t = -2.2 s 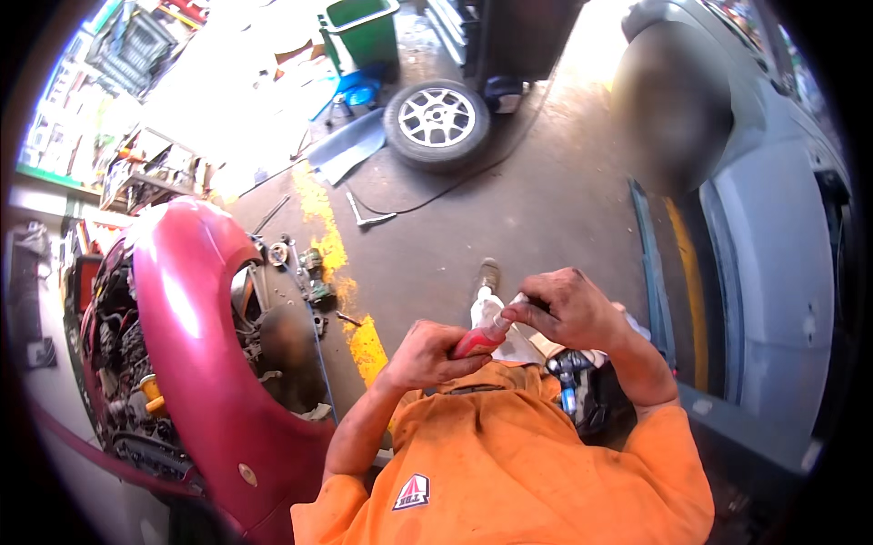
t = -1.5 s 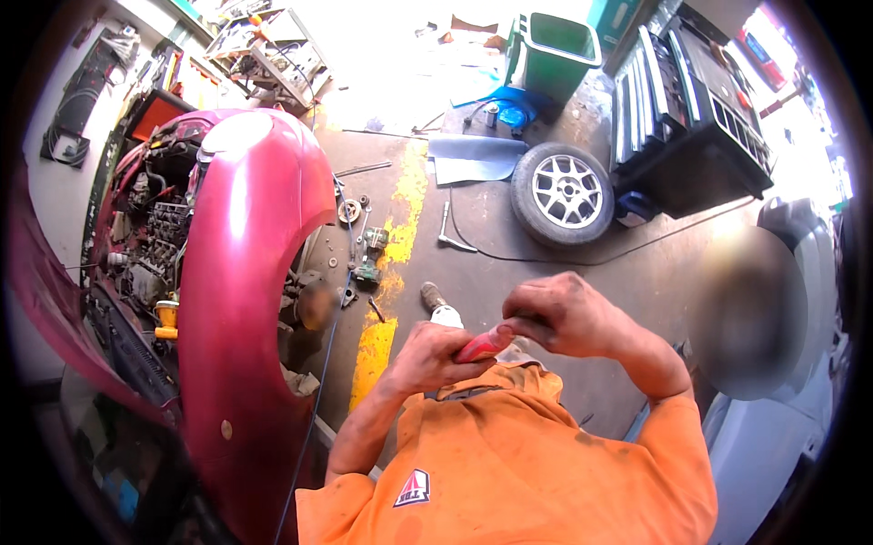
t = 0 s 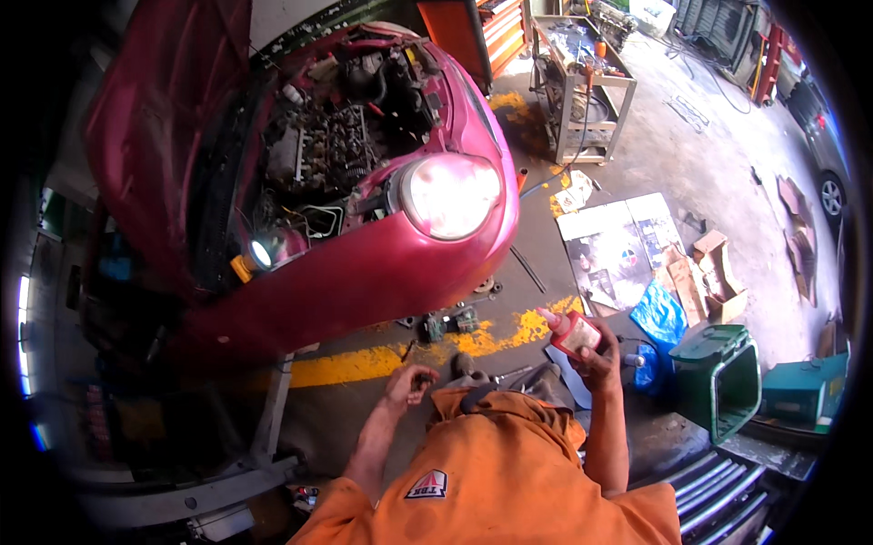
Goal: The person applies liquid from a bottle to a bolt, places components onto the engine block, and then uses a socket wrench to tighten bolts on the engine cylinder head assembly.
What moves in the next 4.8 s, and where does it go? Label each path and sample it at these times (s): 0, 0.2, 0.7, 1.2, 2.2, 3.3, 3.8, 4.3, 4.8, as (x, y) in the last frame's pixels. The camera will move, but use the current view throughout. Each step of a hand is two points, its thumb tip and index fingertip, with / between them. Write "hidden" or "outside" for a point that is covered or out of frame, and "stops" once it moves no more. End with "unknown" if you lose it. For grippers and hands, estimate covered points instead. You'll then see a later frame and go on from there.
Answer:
red threadlocker bottle: (574, 332) (560, 330) (561, 335) (572, 327) (583, 338) (494, 309) (502, 334) (516, 357) (502, 371)
black bolt: hidden (439, 337) (471, 331) (487, 329) (492, 327) (477, 264) (495, 274) (531, 310) (530, 323)
left hand: (422, 370)/(433, 378) (431, 332)/(438, 331) (463, 318)/(466, 314) (485, 319)/(485, 314) (487, 317)/(489, 310) (459, 262)/(466, 262) (476, 271)/(485, 270) (520, 299)/(523, 302) (522, 310)/(524, 313)
right hand: (583, 352)/(581, 325) (567, 346)/(576, 317) (570, 350)/(587, 312) (587, 341)/(598, 303) (596, 355)/(610, 316) (494, 332)/(513, 310) (532, 342)/(538, 320) (587, 361)/(594, 351) (494, 370)/(492, 361)

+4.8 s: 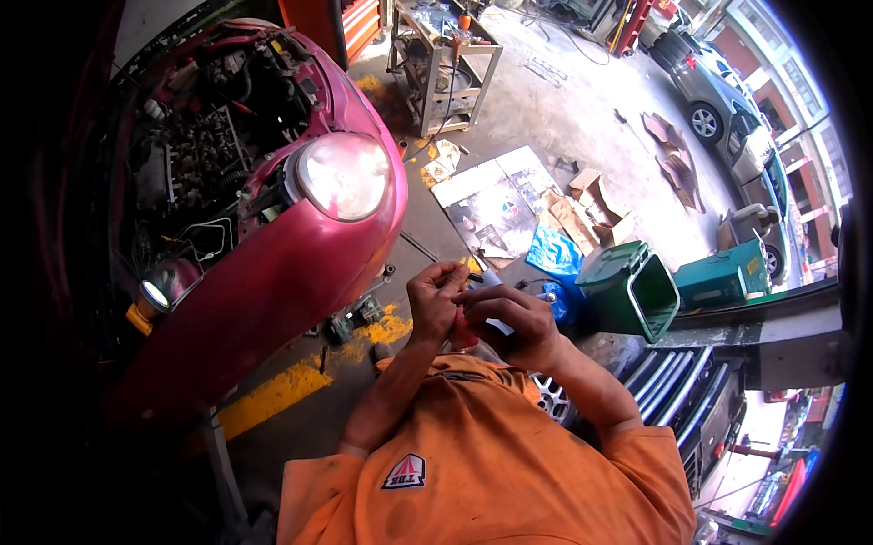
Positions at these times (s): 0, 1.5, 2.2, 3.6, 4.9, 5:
red threadlocker bottle: (462, 332) (389, 378) (301, 502) hidden hidden hidden
black bolt: (473, 277) (408, 318) hidden outside outside outside
left hand: (461, 266)/(463, 269) (398, 308)/(402, 311) (271, 451)/(275, 448) outside outside outside
right hand: (476, 327)/(476, 316) (405, 388)/(398, 382) (300, 522)/(295, 523) unknown

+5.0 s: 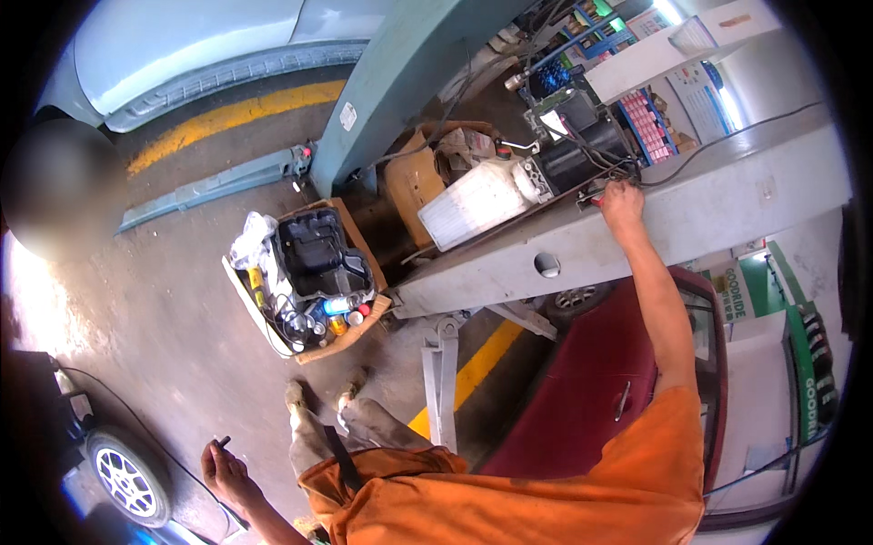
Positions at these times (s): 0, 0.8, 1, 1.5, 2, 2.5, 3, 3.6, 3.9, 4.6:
black bolt: (222, 443) (233, 437) (219, 460) outside outside hidden hidden hidden hidden hidden
left hand: (211, 446)/(216, 442) (220, 442)/(225, 436) (211, 468)/(209, 461) outside outside unknown
right hand: (608, 194)/(611, 192) (579, 211)/(588, 205) (457, 276)/(463, 274) outside outside unknown

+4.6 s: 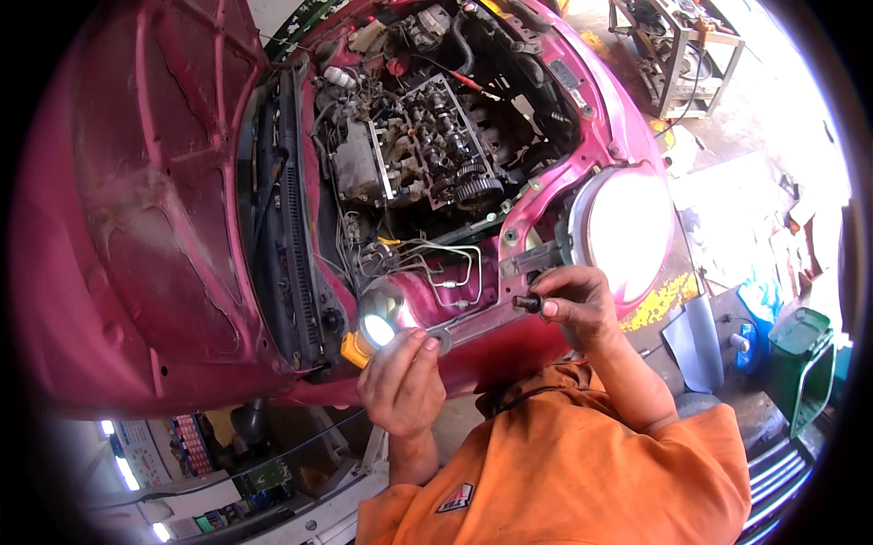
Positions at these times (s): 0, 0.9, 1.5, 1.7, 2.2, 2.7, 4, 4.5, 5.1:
black bolt: (528, 302) (496, 208) (478, 211) (482, 206) (488, 199) (487, 195) (496, 151) (485, 155) (476, 195)
thick metal washer: (436, 341) (461, 204) (461, 204) (467, 195) (475, 185) (482, 189) (496, 151) (484, 154) (476, 193)
left hand: (431, 343)/(430, 340) (454, 211)/(449, 206) (456, 214)/(447, 208) (464, 207)/(455, 201) (469, 199)/(465, 189) (478, 199)/(473, 190) (442, 205)/(436, 199) (430, 206)/(427, 202) (363, 231)/(360, 223)
right hand: (543, 309)/(538, 289) (512, 207)/(512, 204) (496, 206)/(496, 207) (502, 201)/(501, 204) (503, 194)/(502, 198) (503, 191)/(502, 195) (507, 151)/(497, 136) (496, 155)/(483, 144) (483, 198)/(475, 189)

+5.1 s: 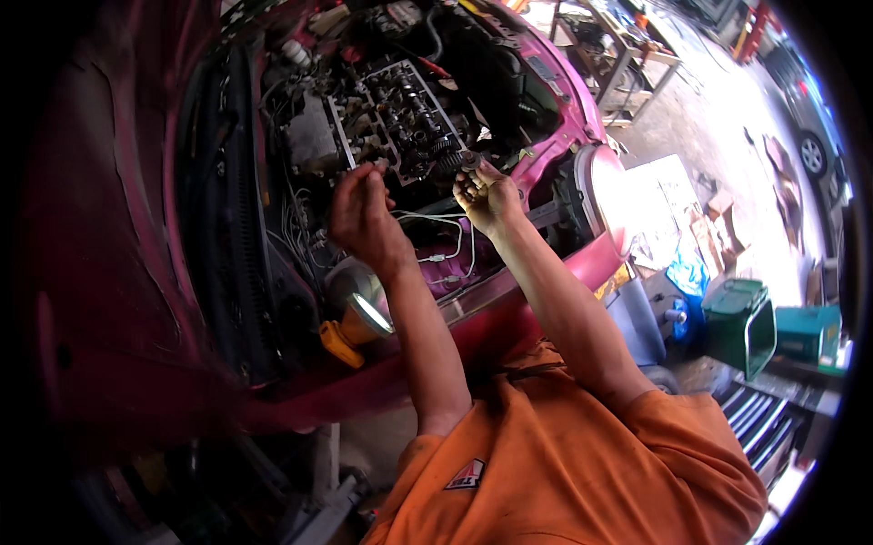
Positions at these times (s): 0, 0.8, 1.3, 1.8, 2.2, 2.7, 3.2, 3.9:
black bolt: (469, 162) (473, 184) (476, 180) (457, 151) (426, 167) (427, 176) (432, 187) (445, 218)
thick metal washer: (469, 159) (473, 182) (477, 177) (457, 148) (426, 166) (427, 176) (432, 187) (445, 218)
left hand: (373, 174)/(368, 165) (370, 205)/(366, 198) (369, 210)/(368, 203) (403, 197)/(394, 188) (426, 191)/(411, 174) (438, 185)/(424, 165) (436, 199)/(430, 186) (442, 221)/(444, 217)
right hand: (478, 165)/(469, 156) (484, 186)/(480, 175) (482, 180)/(477, 171) (468, 153)/(460, 145) (441, 173)/(428, 163) (443, 174)/(430, 174) (511, 185)/(507, 185) (534, 142)/(533, 137)

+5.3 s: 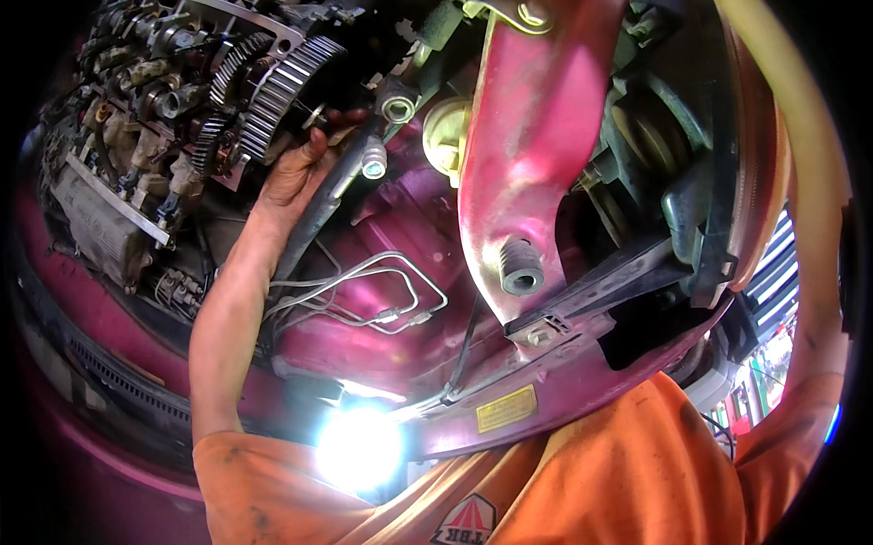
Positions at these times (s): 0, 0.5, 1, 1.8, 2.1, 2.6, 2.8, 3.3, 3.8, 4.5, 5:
black bolt: (314, 116) (299, 121) hidden hidden hidden (322, 78) (318, 78) (319, 84) (319, 89) (327, 78) (325, 77)
thick metal washer: (312, 116) (293, 119) hidden hidden hidden (317, 76) (313, 76) hidden hidden hidden hidden
left hand: (306, 137)/(335, 116) (289, 135)/(321, 110) (302, 117)/(349, 97) (316, 96)/(370, 97) (321, 93)/(369, 101) (315, 97)/(347, 114) (314, 97)/(347, 110) (275, 197)/(266, 170) outside (470, 469)/(466, 482) (455, 466)/(447, 478)
right hand: outside outside outside (393, 165)/(401, 155) (361, 123)/(358, 125) (338, 77)/(338, 87) (330, 78)/(331, 88) (325, 78)/(329, 77) (321, 65)/(324, 69) (332, 51)/(331, 53) (330, 54)/(326, 67)

